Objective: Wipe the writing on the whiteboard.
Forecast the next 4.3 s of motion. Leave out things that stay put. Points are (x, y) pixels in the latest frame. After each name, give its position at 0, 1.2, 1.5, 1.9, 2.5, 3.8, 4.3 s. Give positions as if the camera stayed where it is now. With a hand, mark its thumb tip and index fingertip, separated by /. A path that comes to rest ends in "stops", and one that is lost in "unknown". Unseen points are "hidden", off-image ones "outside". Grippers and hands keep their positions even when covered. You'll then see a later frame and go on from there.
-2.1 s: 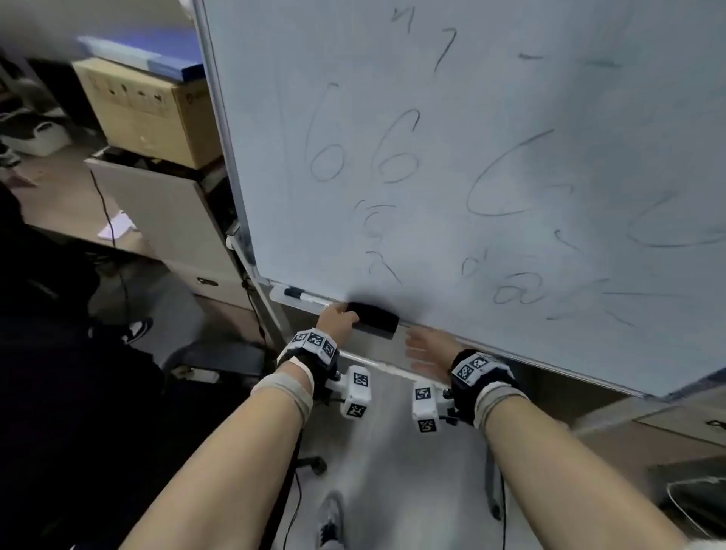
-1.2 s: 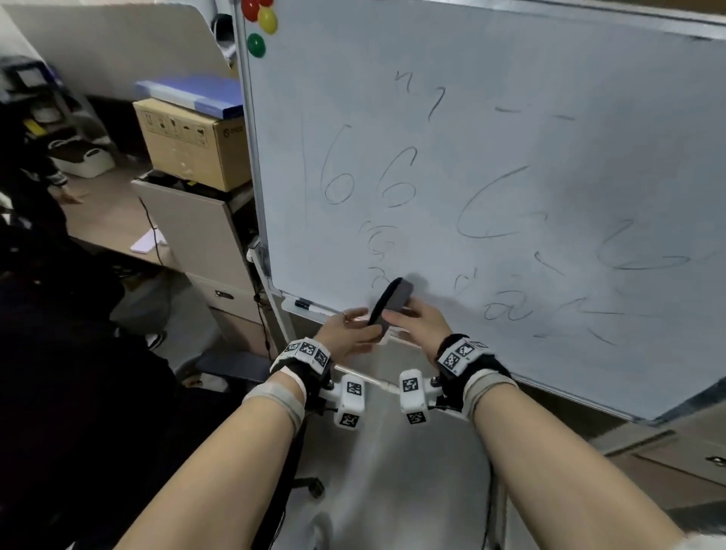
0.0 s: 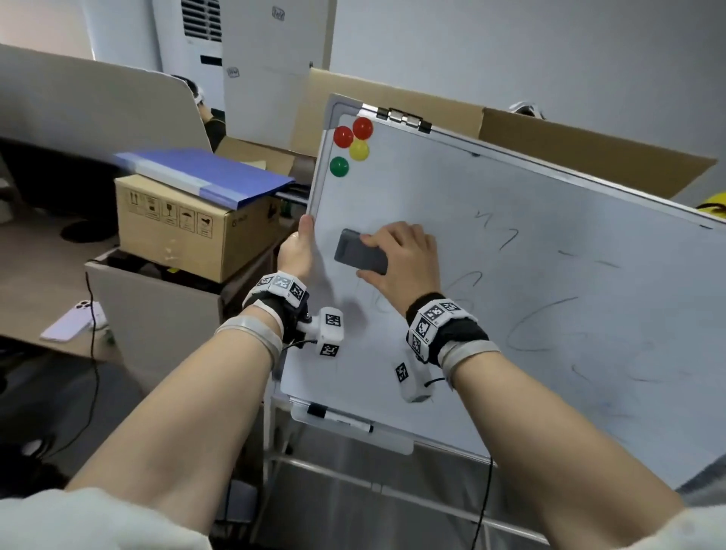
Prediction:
dark grey whiteboard eraser: (363, 253) (354, 246) (367, 240) (344, 327) (342, 333) (391, 270) (414, 258)
left hand: (305, 215)/(321, 242) (301, 244)/(312, 259) (300, 252)/(307, 266) (287, 298)/(293, 304) (289, 314)/(297, 319) (305, 234)/(317, 250) (302, 239)/(310, 251)
right hand: (360, 278)/(371, 244) (348, 271)/(365, 242) (359, 267)/(378, 239) (342, 350)/(350, 322) (345, 353)/(349, 330) (392, 286)/(402, 261) (410, 279)/(428, 256)

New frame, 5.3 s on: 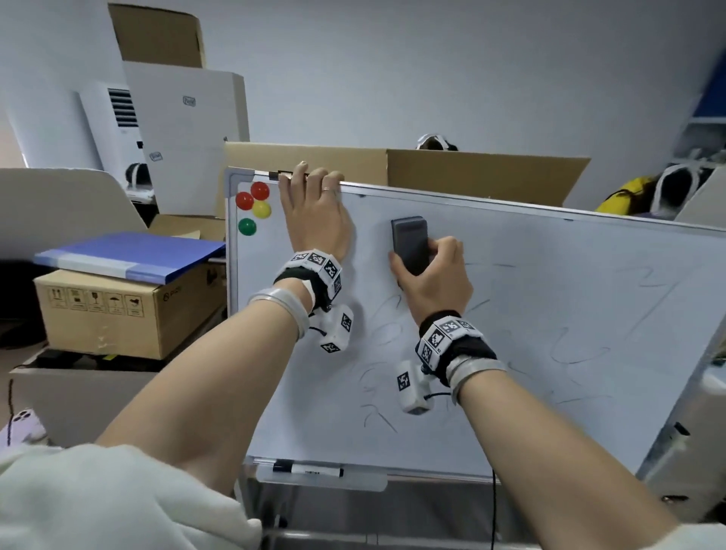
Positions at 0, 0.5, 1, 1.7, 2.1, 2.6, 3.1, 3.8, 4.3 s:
dark grey whiteboard eraser: (411, 244) (425, 252) (383, 259) (472, 255) (551, 264) (572, 261) (601, 261) (639, 253) (656, 273)
left hand: (331, 195)/(340, 178) (332, 201)/(339, 178) (328, 196)/(334, 179) (428, 203)/(431, 189) (445, 192)/(436, 195) (545, 211)/(542, 202) (559, 213)/(551, 205) (600, 216)/(589, 205) (622, 219)/(611, 206)
right hand: (393, 255)/(429, 248) (407, 259)/(440, 262) (365, 272)/(400, 265) (454, 264)/(488, 264) (532, 265)/(564, 272) (556, 266)/(587, 269) (588, 268)/(616, 268) (625, 260)/(652, 260) (648, 287)/(670, 271)

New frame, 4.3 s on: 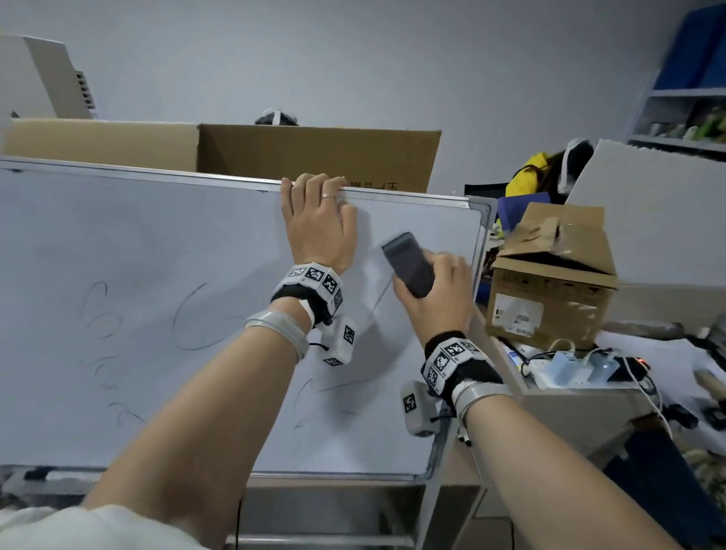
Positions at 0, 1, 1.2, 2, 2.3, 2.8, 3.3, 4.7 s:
dark grey whiteboard eraser: (408, 264) (379, 284) (382, 287) (364, 321) (360, 312) (360, 319) (358, 338) (320, 412)
left hand: (341, 202)/(343, 186) (340, 211)/(340, 184) (298, 271)/(271, 236) (293, 391)/(252, 374) (294, 386)/(250, 370) (293, 390)/(250, 369) (270, 412)/(235, 404) (257, 467)/(255, 447)
right hand: (399, 281)/(424, 261) (377, 301)/(396, 278) (377, 306)/(396, 282) (362, 340)/(377, 316) (362, 328)/(376, 307) (356, 336)/(374, 315) (357, 358)/(372, 335) (321, 441)/(329, 411)

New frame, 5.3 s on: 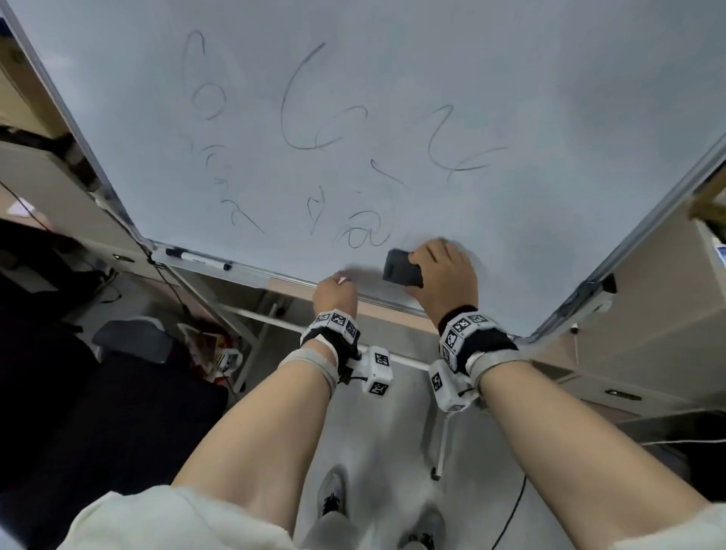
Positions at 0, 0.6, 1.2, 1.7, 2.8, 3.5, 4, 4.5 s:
dark grey whiteboard eraser: (406, 269) (442, 190) (452, 81) (379, 265) (324, 246) (309, 212) (302, 210) (291, 161)
left hand: (349, 287)/(352, 278) (350, 276)/(347, 283) (328, 256)/(327, 263) (312, 271)/(309, 279) (253, 261)/(260, 261) (259, 257)/(264, 252) (244, 246)/(246, 247) (232, 230)/(230, 232)
right hand: (407, 297)/(415, 267) (438, 220)/(461, 184) (440, 117)/(476, 68) (381, 290)/(391, 262) (324, 271)/(334, 243) (313, 239)/(319, 205) (305, 237)/(314, 205) (286, 182)/(309, 156)

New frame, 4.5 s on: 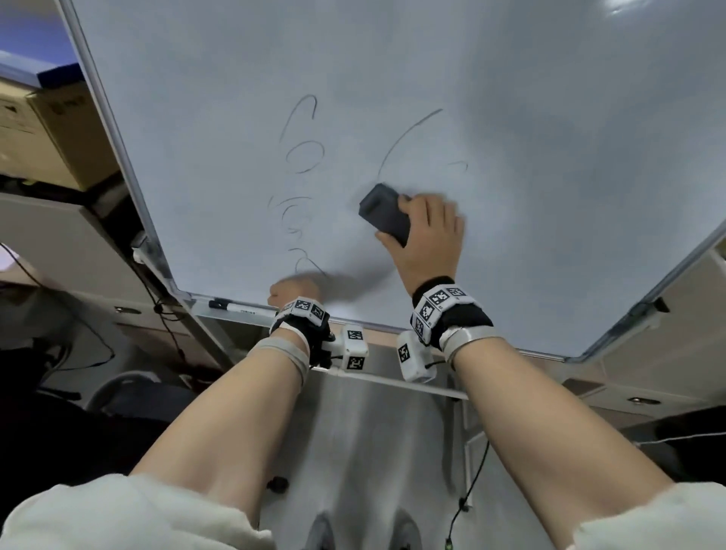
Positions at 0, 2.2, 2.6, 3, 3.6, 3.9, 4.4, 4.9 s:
dark grey whiteboard eraser: (387, 214) (274, 121) (293, 119) (275, 244) (273, 255) (272, 183) (297, 174) (300, 276)
left hand: (296, 280)/(287, 280) (215, 260)/(185, 253) (219, 276)/(192, 272) (219, 293)/(191, 283) (213, 301)/(193, 285) (214, 286)/(191, 285) (221, 278)/(196, 278) (226, 294)/(204, 282)
right hand: (381, 234)/(406, 210) (272, 145)/(290, 108) (286, 142)/(308, 106) (282, 268)/(283, 234) (276, 282)/(280, 248) (274, 210)/(286, 175) (295, 201)/(313, 166) (303, 303)/(308, 270)

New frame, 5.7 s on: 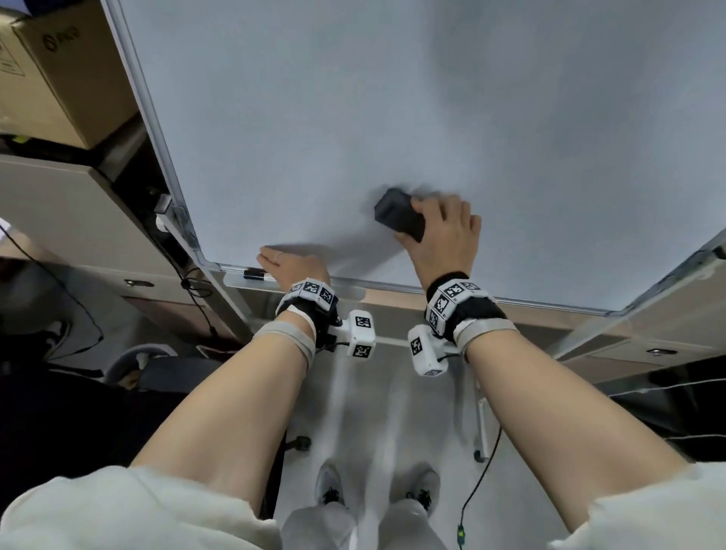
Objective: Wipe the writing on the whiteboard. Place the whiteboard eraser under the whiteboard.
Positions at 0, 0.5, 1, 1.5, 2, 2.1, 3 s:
dark grey whiteboard eraser: (400, 214) (393, 264) (491, 202) (561, 207) (456, 257) (433, 265) (353, 303)
left hand: (293, 263)/(258, 254) (313, 273)/(282, 256) (365, 246)/(337, 242) (436, 247)/(380, 248) (375, 258)/(341, 245) (356, 264)/(331, 256) (272, 309)/(252, 299)
right hand: (399, 241)/(418, 212) (397, 288)/(406, 258) (482, 228)/(510, 199) (548, 226)/(580, 208) (453, 282)/(471, 253) (431, 287)/(448, 255) (346, 314)/(377, 293)

